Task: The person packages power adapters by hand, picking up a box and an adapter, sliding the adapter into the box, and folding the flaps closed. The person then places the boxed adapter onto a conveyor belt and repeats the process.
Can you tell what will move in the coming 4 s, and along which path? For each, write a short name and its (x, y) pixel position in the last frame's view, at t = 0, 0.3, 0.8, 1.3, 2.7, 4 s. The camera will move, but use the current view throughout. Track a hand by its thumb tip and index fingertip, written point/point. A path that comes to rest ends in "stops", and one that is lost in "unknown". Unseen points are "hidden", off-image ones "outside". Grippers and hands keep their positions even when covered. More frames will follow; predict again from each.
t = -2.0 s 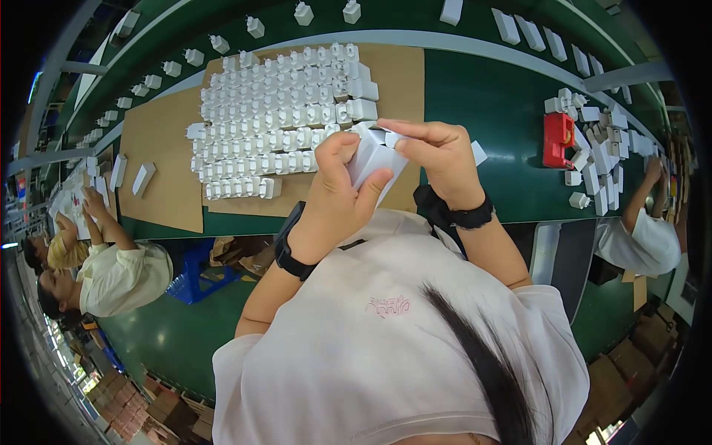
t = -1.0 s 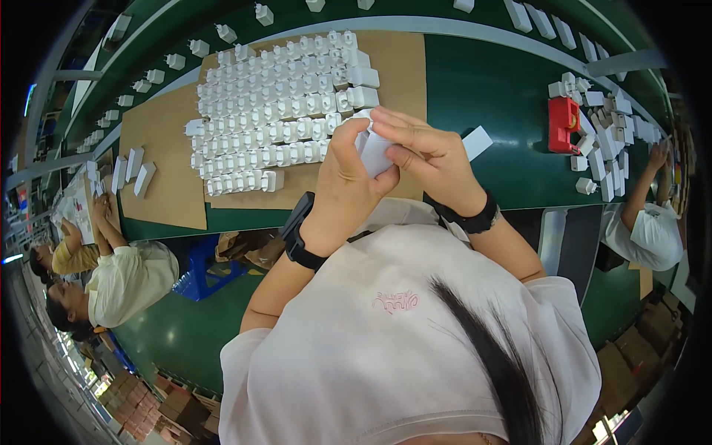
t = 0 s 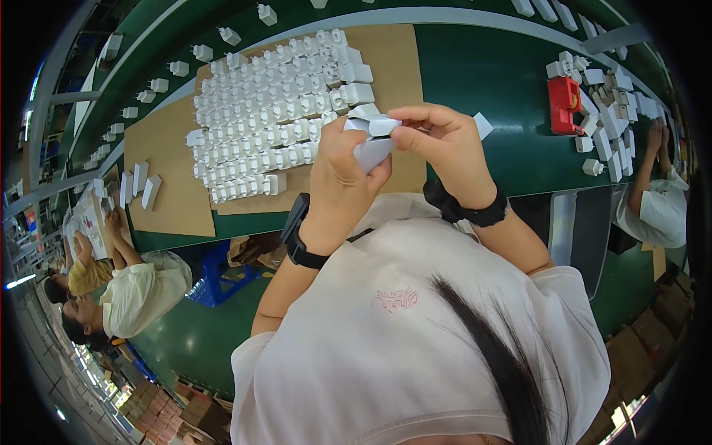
small white cardboard box: (373, 142) (374, 148) (372, 150) (373, 152) (380, 151) outside
left hand: (381, 155)/(358, 129) (384, 161)/(361, 130) (381, 164)/(360, 136) (375, 166)/(365, 138) (390, 168)/(374, 140) (228, 140)/(227, 141)
right hand: (398, 137)/(389, 116) (398, 139)/(390, 120) (391, 139)/(384, 125) (398, 150)/(384, 136) (397, 154)/(394, 139) outside

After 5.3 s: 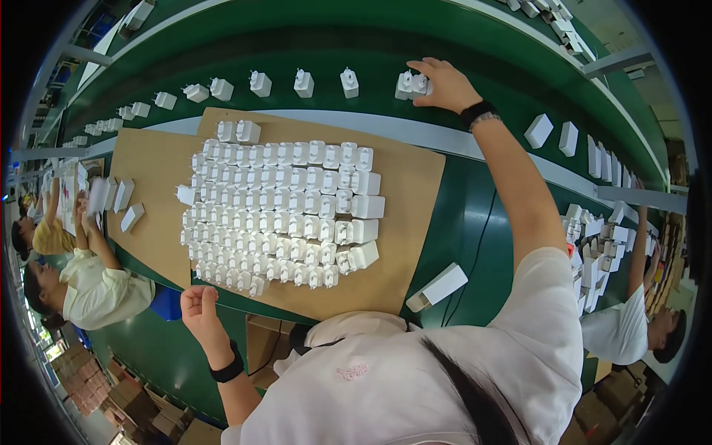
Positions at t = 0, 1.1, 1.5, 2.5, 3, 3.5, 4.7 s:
bunch of white power adapters: (414, 85) (298, 307) (277, 284) (289, 287) stops
bunch of white power adapters: hidden hidden hidden (386, 105) (416, 94) (376, 87) (355, 79)
left hand: (207, 287)/(206, 289) (305, 310)/(298, 304) (291, 299)/(293, 291) (278, 283)/(287, 277) (254, 312)/(258, 299) (248, 325)/(242, 317) (253, 325)/(244, 319)
right hand: (421, 97)/(414, 62) (311, 318)/(299, 300) (289, 291)/(277, 276) (316, 309)/(317, 286) (420, 97)/(415, 61) (375, 99)/(373, 73) (357, 88)/(358, 65)

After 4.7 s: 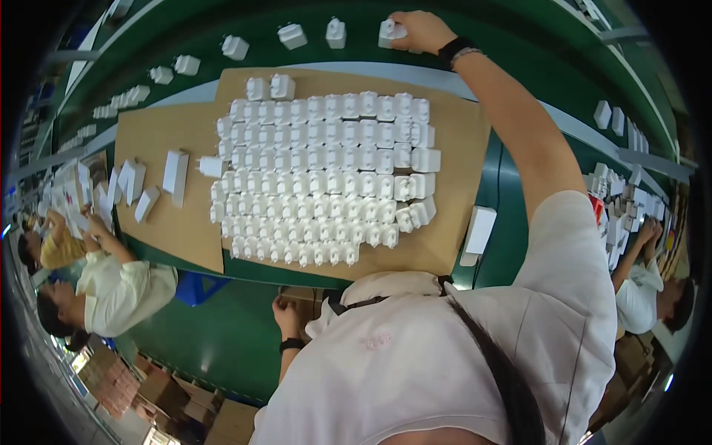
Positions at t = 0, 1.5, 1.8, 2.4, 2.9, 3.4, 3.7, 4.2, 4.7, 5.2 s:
bunch of white power adapters: (392, 33) (300, 88) (308, 88) stops
bunch of white power adapters: (336, 33) (336, 33) (371, 37) (344, 33) (354, 37) (347, 81) stops
bunch of white power adapters: (235, 48) (235, 48) (235, 48) (235, 48) (235, 48) (235, 48) (235, 48) (266, 42) (257, 45) (392, 59)
left hand: (289, 301)/(278, 295) (299, 295)/(289, 290) (301, 302)/(293, 297) (296, 301)/(287, 297) (299, 302)/(292, 298) (301, 301)/(294, 297) (299, 306)/(291, 302) (239, 289)/(249, 283) (240, 279)/(250, 271) (232, 271)/(244, 261)
right hand: (394, 42)/(393, 19) (307, 82)/(308, 72) (387, 36)/(375, 7) (349, 46)/(366, 24) (354, 41)/(365, 22) (356, 96)/(346, 73) (347, 42)/(341, 36) (287, 52)/(284, 30) (271, 53)/(275, 31) (409, 73)/(400, 46)

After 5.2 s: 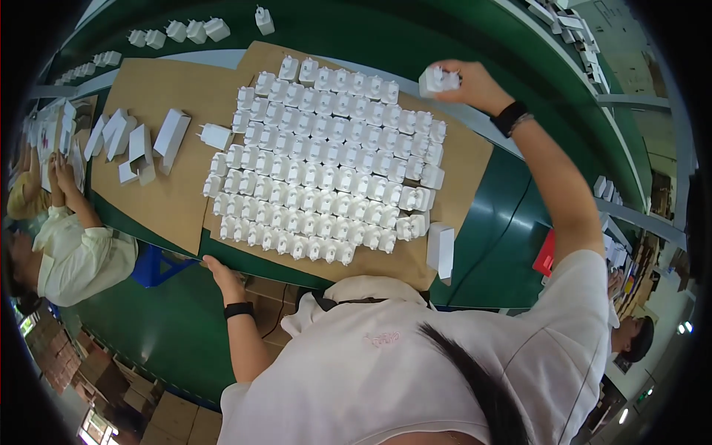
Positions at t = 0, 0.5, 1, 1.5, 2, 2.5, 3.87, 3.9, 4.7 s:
small white cardboard box: (442, 250) (442, 250) (447, 258) (429, 329) (309, 313) (297, 310) (309, 307) (309, 306) (299, 304)
bunch of white power adapters: (438, 81) (411, 104) stops
white power adapter: (418, 225) (418, 225) (418, 225) (418, 225) (418, 213) (407, 211) (402, 208) stops
white power adapter: hidden hidden (429, 170) (429, 170) (429, 170) (429, 170) (423, 162) (423, 161) (421, 140)
left hand: (203, 256)/(215, 247) (203, 275)/(210, 268) (213, 269)/(207, 263) (401, 315)/(419, 292) (322, 319)/(294, 291) (312, 316)/(289, 291) (319, 316)/(300, 284) (318, 316)/(299, 284) (310, 313)/(291, 286)
right hand: (437, 96)/(434, 69) (428, 87)/(418, 77) (435, 274)/(456, 238) (433, 326)/(427, 309) (414, 221)/(422, 199) (401, 228)/(417, 201) (425, 176)/(430, 157) (423, 176)/(428, 158) (425, 152)/(429, 143)

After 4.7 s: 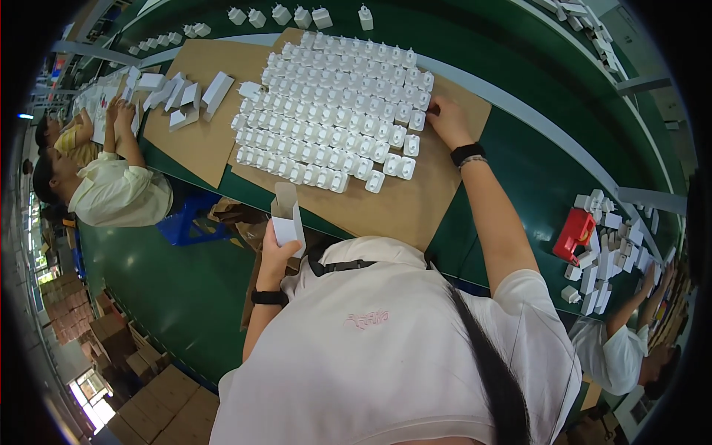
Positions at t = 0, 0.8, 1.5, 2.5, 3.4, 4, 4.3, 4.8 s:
small white cardboard box: (288, 228) (228, 215) (219, 224) (337, 159) (349, 197) (360, 188) (373, 191) (383, 202)
white power adapter: (366, 18) (366, 18) (396, 25) (441, 222) hidden hidden hidden hidden
left hand: (296, 242)/(287, 214) (232, 217)/(232, 201) (229, 222)/(217, 216) (357, 188)/(317, 147) (372, 214)/(314, 168) (328, 201)/(300, 147) unknown
right hand: (428, 114)/(431, 106) (562, 63)/(552, 27) (391, 23)/(392, 14) (524, 184)/(513, 126) (353, 219)/(362, 157) (377, 173)/(379, 159) (389, 166)/(394, 153) (395, 178)/(401, 165)

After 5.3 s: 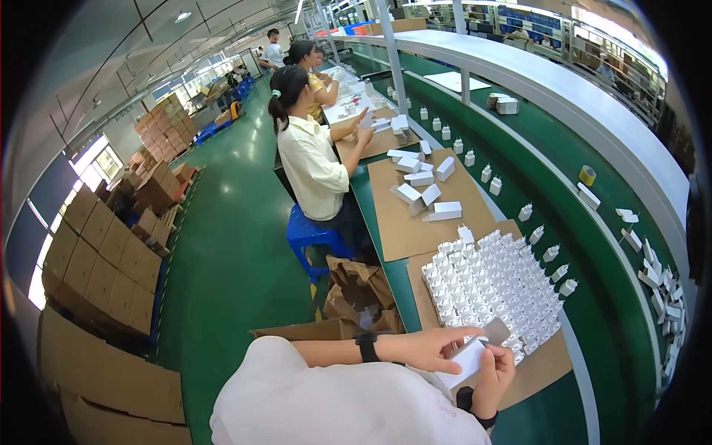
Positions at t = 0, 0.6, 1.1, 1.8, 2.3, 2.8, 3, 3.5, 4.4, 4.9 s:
small white cardboard box: (464, 360) (468, 361) (491, 340) (501, 351) (526, 345) (534, 333) (595, 373) (622, 353) stops
white power adapter: (568, 287) (568, 287) (568, 287) (568, 287) (568, 287) (568, 287) (568, 287) (568, 287) (615, 318) (575, 411)
left hand: (457, 370)/(480, 329) (468, 371)/(479, 338) (458, 373)/(483, 334) (466, 381)/(493, 344) (487, 382)/(510, 355) (482, 370)/(497, 327) (441, 294)/(438, 278) (406, 285)/(403, 280) (401, 289)/(398, 284) (451, 213)/(453, 202)
right hand: (488, 351)/(488, 350) (487, 360)/(507, 341) (489, 360)/(494, 347) (482, 375)/(494, 357) (497, 375)/(511, 358) (522, 383)/(530, 368) (604, 385)/(606, 381) (593, 337)/(608, 314) (614, 358)/(618, 356) outside

